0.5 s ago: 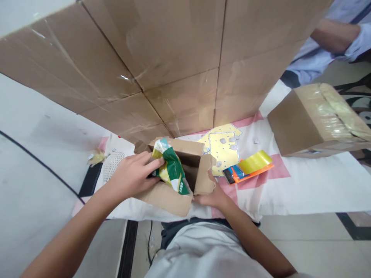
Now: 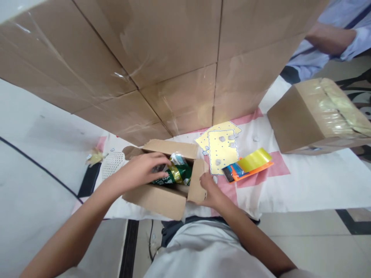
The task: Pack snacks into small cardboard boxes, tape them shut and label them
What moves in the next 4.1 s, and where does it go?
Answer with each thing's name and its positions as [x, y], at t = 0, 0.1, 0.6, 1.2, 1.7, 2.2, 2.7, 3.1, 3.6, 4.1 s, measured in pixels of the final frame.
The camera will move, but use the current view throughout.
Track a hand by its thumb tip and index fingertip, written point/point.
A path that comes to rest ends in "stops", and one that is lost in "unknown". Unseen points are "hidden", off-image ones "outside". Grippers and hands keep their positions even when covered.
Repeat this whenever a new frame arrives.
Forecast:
small cardboard box with flaps: hidden hidden [167, 177] [167, 175] [166, 184] [166, 187] [169, 178] [170, 188] [170, 186] [171, 182]
left hand: [168, 176]/[172, 167] [169, 168]/[172, 161] [167, 166]/[168, 165] [154, 204]/[139, 167] [149, 202]/[142, 181] [138, 191]/[130, 176] [146, 182]/[132, 159] [145, 188]/[136, 173] [138, 179]/[139, 178] [140, 175]/[137, 171]

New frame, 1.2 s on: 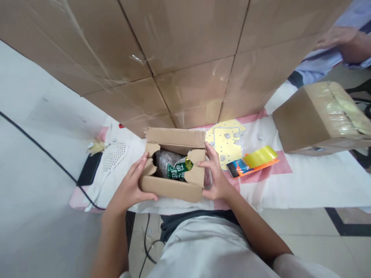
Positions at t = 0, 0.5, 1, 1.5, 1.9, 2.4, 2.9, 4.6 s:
small cardboard box with flaps: [174, 166] [174, 174] [174, 178] [175, 170] [176, 179] [177, 177] [178, 174] [177, 178]
left hand: [159, 195]/[146, 156] [155, 191]/[150, 171] [145, 179]/[136, 165] [152, 172]/[139, 149] [151, 178]/[143, 162] [145, 168]/[145, 168] [147, 165]/[142, 162] [137, 200]/[136, 163]
right hand: [195, 189]/[196, 166] [195, 192]/[201, 159] [194, 177]/[200, 154] [196, 165]/[204, 135] [201, 163]/[201, 156] [207, 161]/[209, 155] [205, 157]/[211, 159] [214, 174]/[213, 148]

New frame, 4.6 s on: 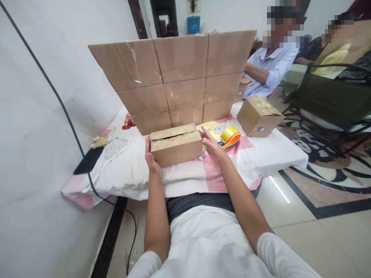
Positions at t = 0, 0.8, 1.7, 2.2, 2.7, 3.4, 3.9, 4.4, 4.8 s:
small cardboard box with flaps: [176, 145] [177, 145] [176, 147] [176, 146] [177, 146] [174, 146] [199, 141] [317, 156] [284, 143]
left hand: [148, 154]/[144, 137] [157, 147]/[154, 139] [152, 145]/[152, 137] [152, 146]/[153, 137] [153, 145]/[155, 137] [151, 147]/[153, 138] [141, 147]/[148, 139] [142, 146]/[151, 139] [145, 145]/[153, 140]
right hand: [201, 138]/[199, 127] [198, 134]/[193, 129] [198, 146]/[205, 150] [202, 155]/[197, 150] [206, 148]/[198, 141] [188, 159]/[199, 127] [213, 153]/[242, 124] [302, 162]/outside [278, 152]/[333, 153]

